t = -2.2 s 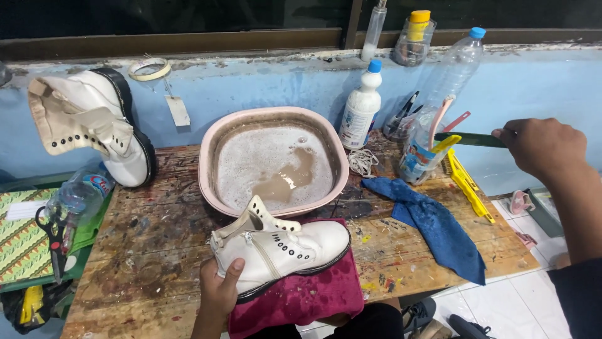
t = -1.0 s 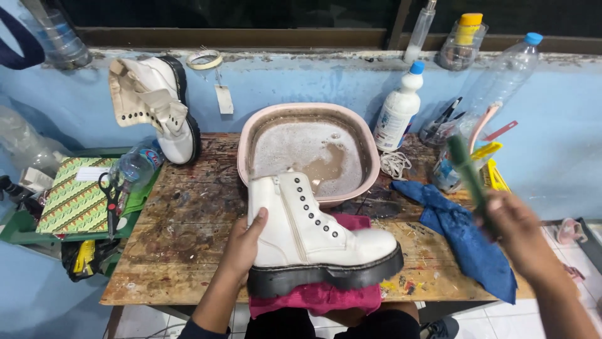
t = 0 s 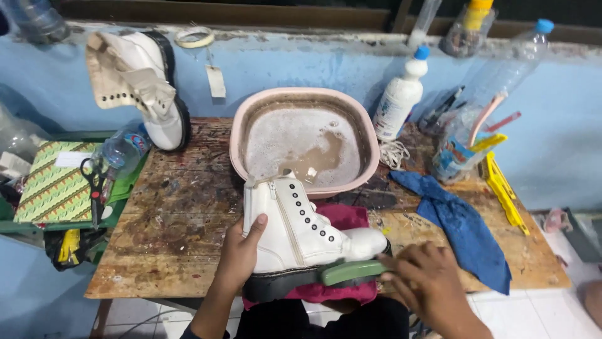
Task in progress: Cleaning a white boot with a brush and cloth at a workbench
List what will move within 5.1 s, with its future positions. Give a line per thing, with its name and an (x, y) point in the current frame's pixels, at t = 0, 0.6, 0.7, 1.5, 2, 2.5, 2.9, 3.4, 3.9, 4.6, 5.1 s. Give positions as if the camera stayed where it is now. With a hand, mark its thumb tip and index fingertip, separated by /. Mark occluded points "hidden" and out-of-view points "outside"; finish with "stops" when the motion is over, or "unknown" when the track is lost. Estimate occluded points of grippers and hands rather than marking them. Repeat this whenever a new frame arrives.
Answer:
white boot with black sole: (301, 243) (300, 242) (298, 241) (297, 242) (296, 240) (301, 243) (295, 248) (297, 247) (297, 247) (290, 252) (290, 251)
green cleaning brush: (362, 271) (379, 262) (381, 260) (341, 269) (356, 258) (349, 282) (293, 228) (284, 200) (285, 202) (280, 234) (289, 238)
left hand: (262, 216)/(269, 216) (259, 214)/(267, 215) (259, 214)/(266, 214) (252, 216)/(265, 212) (248, 217)/(260, 210) (233, 223)/(251, 223) (213, 235)/(249, 220) (218, 237)/(258, 216) (251, 232)/(261, 234) (250, 231)/(260, 225) (250, 223)/(255, 217)
right hand: (392, 279)/(387, 259) (395, 277)/(394, 256) (397, 276)/(398, 258) (360, 279)/(358, 258) (372, 271)/(375, 252) (370, 288)/(375, 272) (313, 246)/(313, 236) (301, 213)/(311, 208) (301, 215)/(316, 212) (300, 245)/(310, 228) (310, 253)/(316, 238)

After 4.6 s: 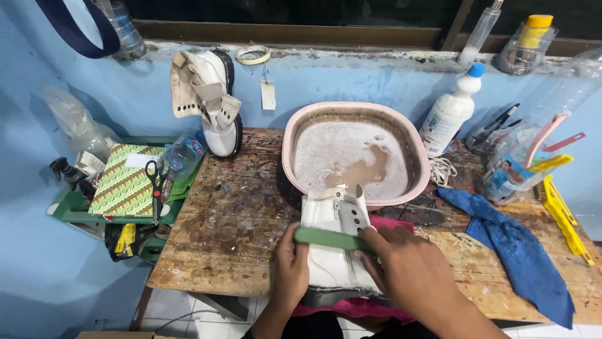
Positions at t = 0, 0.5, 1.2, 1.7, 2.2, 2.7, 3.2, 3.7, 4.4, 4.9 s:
white boot with black sole: (343, 259) (342, 258) (352, 251) (361, 252) (385, 251) (391, 252) (344, 249) (340, 253) stops
green cleaning brush: (337, 240) (344, 245) (348, 272) (447, 303) (442, 301) (446, 301) (439, 284) (435, 290) (429, 285) (433, 297)
left hand: (305, 236)/(313, 231) (303, 229)/(308, 223) (321, 210)/(318, 220) (315, 220)/(314, 201) (384, 248)/(369, 216) (401, 271)/(366, 243) (402, 308)/(400, 255) (396, 307)/(396, 261) (392, 308)/(399, 257) (391, 310)/(397, 257)
right hand: (357, 253)/(367, 237) (366, 261)/(371, 247) (375, 292)/(372, 274) (461, 327)/(467, 310) (453, 327)/(456, 309) (462, 328)/(466, 315) (446, 310)/(455, 322) (445, 330)/(439, 300) (439, 332)/(435, 301) (442, 335)/(439, 305)

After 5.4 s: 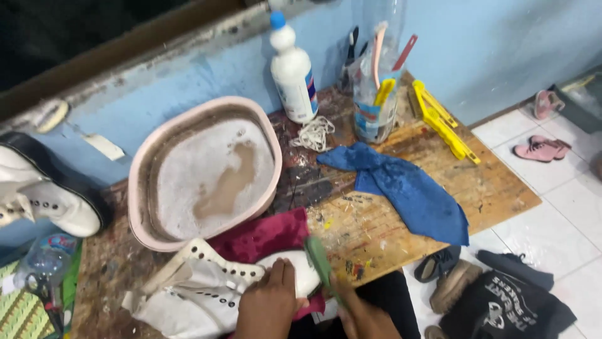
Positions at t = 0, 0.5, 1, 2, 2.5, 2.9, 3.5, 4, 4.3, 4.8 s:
white boot with black sole: (221, 292) (225, 287) (219, 288) (235, 290) (235, 293) (227, 298) (221, 304) (208, 316) (223, 301) (224, 297)
green cleaning brush: (322, 266) (332, 267) (324, 255) (336, 273) (326, 291) (318, 280) (261, 304) (280, 292) (285, 293) (246, 302)
left hand: (304, 308)/(284, 261) (307, 307)/(284, 259) (304, 306)/(283, 258) (212, 293)/(167, 293) (207, 299)/(203, 265) (198, 269)/(178, 303) (181, 274)/(190, 281) (196, 325)/(193, 299) (193, 289)/(195, 261) (188, 278)/(205, 254)
right hand: (342, 311)/(336, 275) (343, 296)/(341, 275) (342, 299)/(334, 264) (359, 283)/(351, 271) (351, 299)/(341, 275) (343, 293)/(336, 270) (292, 319)/(284, 291) (307, 302)/(301, 280) (310, 302)/(301, 279) (273, 309)/(265, 286)

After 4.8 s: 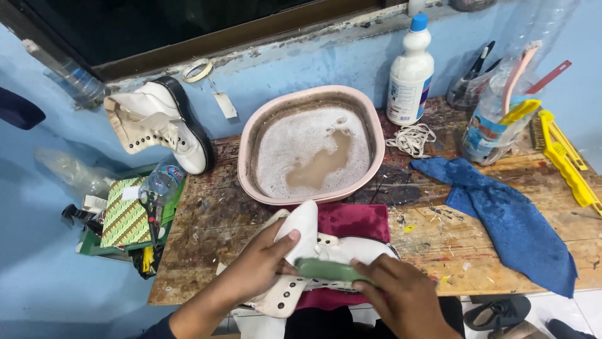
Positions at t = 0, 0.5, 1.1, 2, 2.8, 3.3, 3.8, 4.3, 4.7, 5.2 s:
white boot with black sole: (318, 260) (313, 257) (313, 263) (323, 261) (326, 258) (330, 255) (326, 259) stops
green cleaning brush: (335, 271) (342, 265) (335, 244) (342, 222) (372, 272) (333, 270) (393, 269) (373, 264) (384, 247) (385, 241)
left hand: (298, 233)/(304, 219) (294, 231)/(295, 216) (286, 221)/(287, 211) (310, 237)/(313, 230) (287, 274)/(269, 286) (283, 277)/(271, 290) (290, 271)/(282, 275) (293, 272)/(295, 257) (296, 266)/(287, 272) (299, 265)/(294, 271)
right hand: (358, 285)/(355, 263) (363, 273)/(359, 254) (355, 260)/(348, 246) (361, 238)/(354, 217) (394, 299)/(378, 272) (365, 302)/(353, 273) (413, 301)/(396, 273) (413, 286)/(386, 264) (421, 259)/(391, 250) (403, 250)/(380, 239)

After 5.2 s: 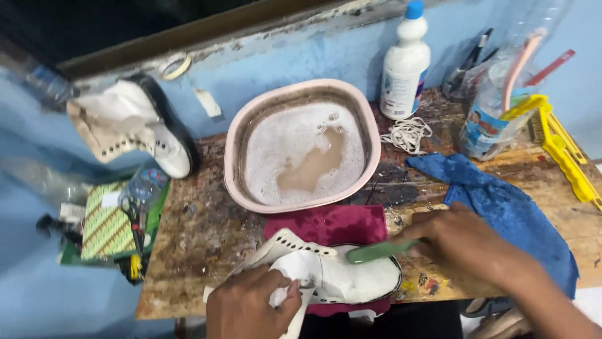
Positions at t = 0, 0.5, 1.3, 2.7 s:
green cleaning brush: (381, 250) (364, 247) (370, 247) (386, 295)
left hand: (290, 283)/(285, 290) (294, 275)/(288, 287) (295, 267)/(287, 281) (260, 243)/(266, 238)
right hand: (400, 259)/(375, 249) (390, 238)/(370, 241) (392, 241)/(370, 241) (416, 310)/(403, 284)

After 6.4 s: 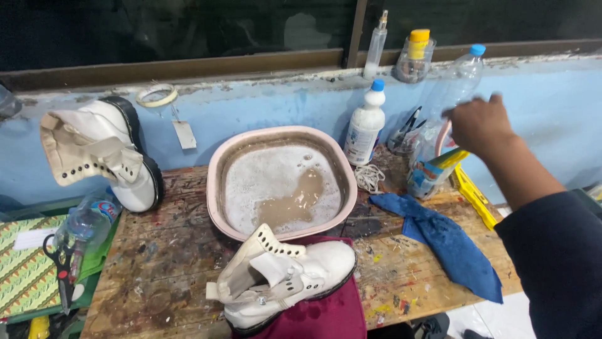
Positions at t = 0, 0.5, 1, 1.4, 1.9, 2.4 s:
blue cloth: (444, 240) (427, 228) (349, 269) (247, 323) (255, 323) (274, 325)
right hand: (455, 130)/(448, 115) (443, 259)/(451, 246) unknown

